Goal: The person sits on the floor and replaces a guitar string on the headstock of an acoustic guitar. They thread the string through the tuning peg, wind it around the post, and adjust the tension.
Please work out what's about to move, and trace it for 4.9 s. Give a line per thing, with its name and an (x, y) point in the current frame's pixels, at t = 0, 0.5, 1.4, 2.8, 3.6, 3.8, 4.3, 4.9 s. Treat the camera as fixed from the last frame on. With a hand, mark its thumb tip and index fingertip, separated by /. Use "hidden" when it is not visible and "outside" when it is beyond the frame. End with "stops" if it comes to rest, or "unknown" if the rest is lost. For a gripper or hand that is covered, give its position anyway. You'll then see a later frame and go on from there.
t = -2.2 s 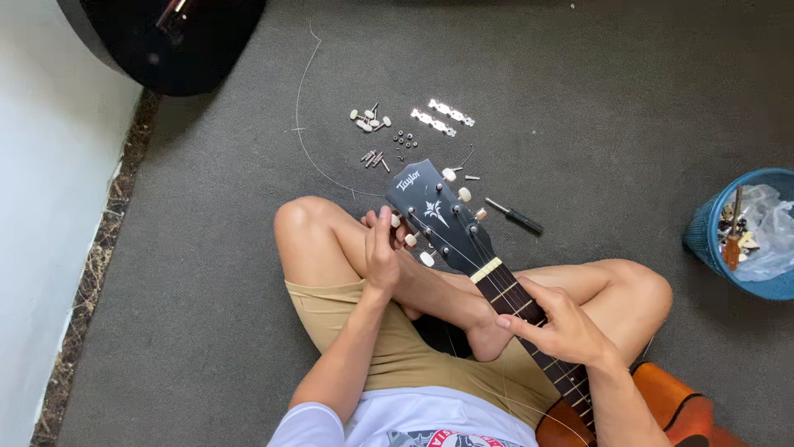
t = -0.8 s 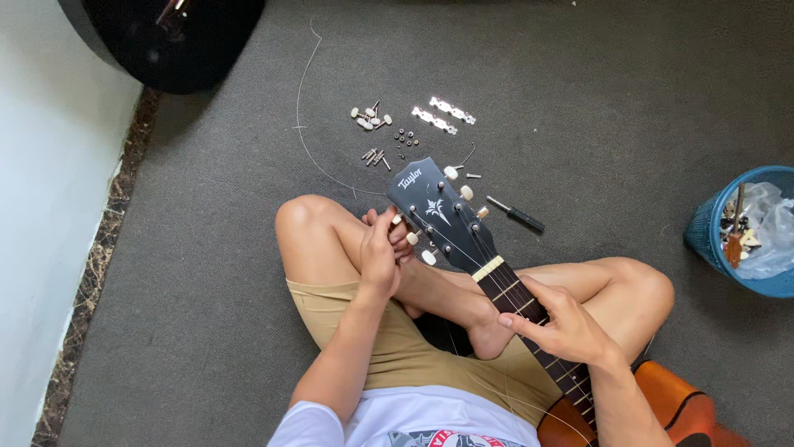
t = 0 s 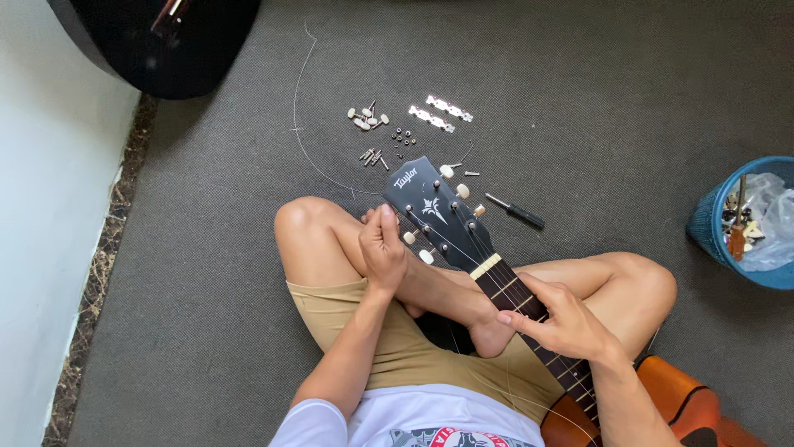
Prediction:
left hand: (384, 207)/(394, 236) (386, 209)/(395, 238) (401, 222)/(388, 210) (395, 225)/(384, 209) (389, 215)/(391, 225) (383, 211)/(395, 229) (388, 214)/(396, 229) (400, 220)/(388, 209)

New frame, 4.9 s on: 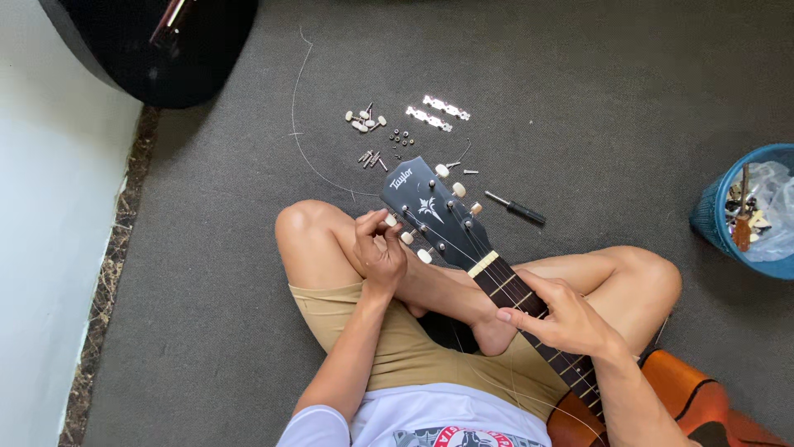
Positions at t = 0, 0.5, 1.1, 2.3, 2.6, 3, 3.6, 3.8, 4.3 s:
left hand: (397, 222)/(385, 211) (384, 216)/(393, 231) (382, 212)/(395, 237) (385, 215)/(393, 228) (382, 212)/(391, 235) (382, 213)/(392, 227) (395, 221)/(385, 208) (394, 225)/(385, 212) (379, 211)/(391, 231)

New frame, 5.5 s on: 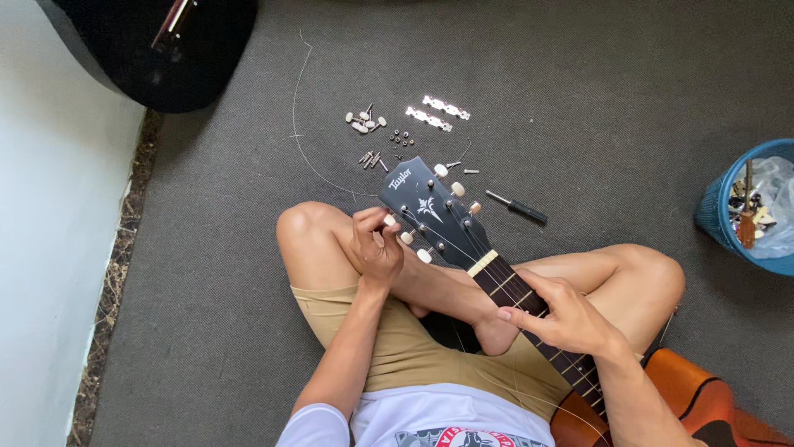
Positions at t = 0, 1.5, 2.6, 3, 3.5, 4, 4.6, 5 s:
left hand: (394, 224)/(386, 214) (396, 224)/(382, 210) (383, 212)/(385, 216) (395, 223)/(382, 210) (382, 214)/(393, 232) (379, 214)/(392, 234) (396, 223)/(383, 211) (387, 217)/(388, 226)

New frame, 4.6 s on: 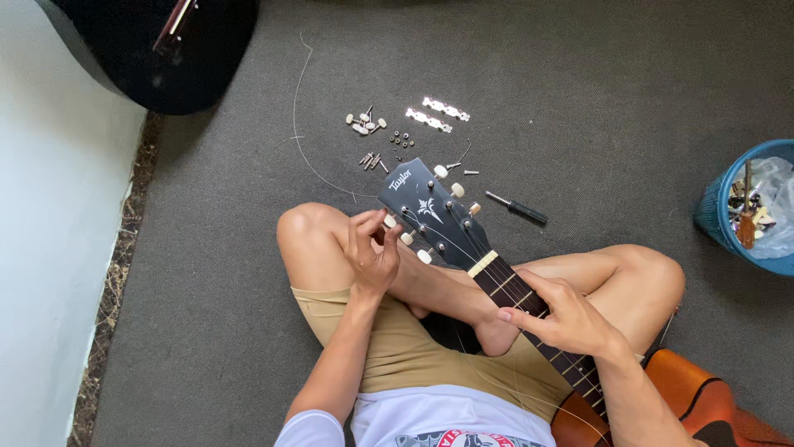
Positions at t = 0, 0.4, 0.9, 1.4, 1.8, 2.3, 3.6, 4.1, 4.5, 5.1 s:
left hand: (396, 224)/(383, 211) (388, 218)/(389, 226) (382, 211)/(393, 233) (393, 223)/(380, 211) (397, 225)/(384, 211) (378, 212)/(389, 234) (392, 226)/(383, 217) (380, 212)/(391, 236) (381, 214)/(395, 232) (396, 225)/(384, 213)

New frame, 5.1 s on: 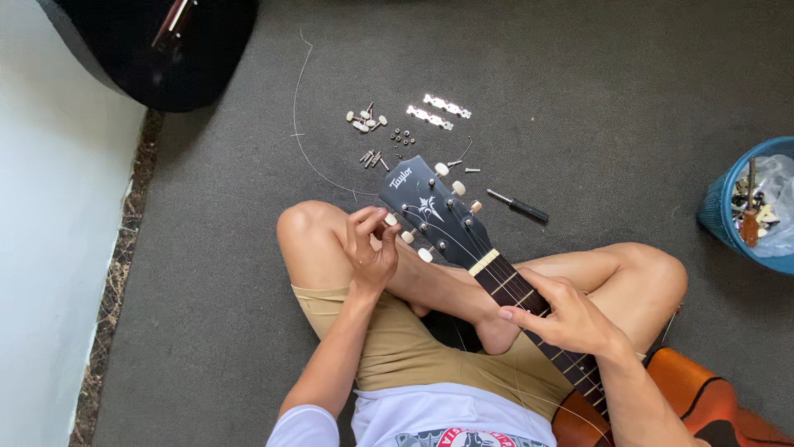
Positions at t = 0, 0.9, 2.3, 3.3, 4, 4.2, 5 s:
left hand: (396, 222)/(384, 209) (384, 214)/(392, 236) (392, 216)/(389, 217) (383, 211)/(390, 235) (405, 219)/(405, 207) (410, 219)/(413, 208) (403, 216)/(412, 216)
right hand: (500, 306)/(497, 288) (501, 308)/(499, 291) (500, 307)/(497, 288) (500, 307)/(494, 285) (507, 305)/(503, 258) (524, 284)/(526, 245) (424, 202)/(426, 200)

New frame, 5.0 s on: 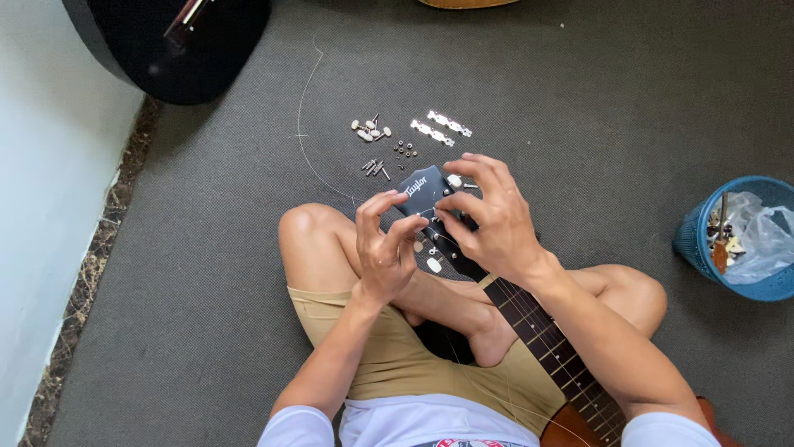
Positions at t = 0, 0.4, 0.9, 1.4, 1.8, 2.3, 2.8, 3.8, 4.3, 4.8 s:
orange acoustic guitar with black headstock: (514, 304) (513, 304) (506, 306) (513, 317) (513, 322) (514, 323) (511, 306) (509, 308) (506, 317) (483, 334)
thin metal guitar string: (444, 237) (440, 244) (447, 256) (434, 254) (431, 262) (439, 266) (443, 282) hidden hidden hidden
left hand: (417, 220)/(426, 221) (408, 229)/(422, 228) (405, 231)/(414, 237) (404, 235)/(411, 242) (402, 253)/(406, 255) (409, 262)/(410, 263) (393, 260)/(392, 252) (434, 198)/(433, 185) (426, 204)/(427, 201) (393, 232)/(394, 235)
right hand: (439, 207)/(442, 205) (432, 211)/(431, 209) (452, 226)/(451, 220) (447, 258)/(448, 255) (446, 263)/(444, 262) (454, 267)/(456, 266) (507, 246)/(501, 236) (457, 184)/(447, 188) (432, 197)/(423, 198) (407, 231)/(403, 220)

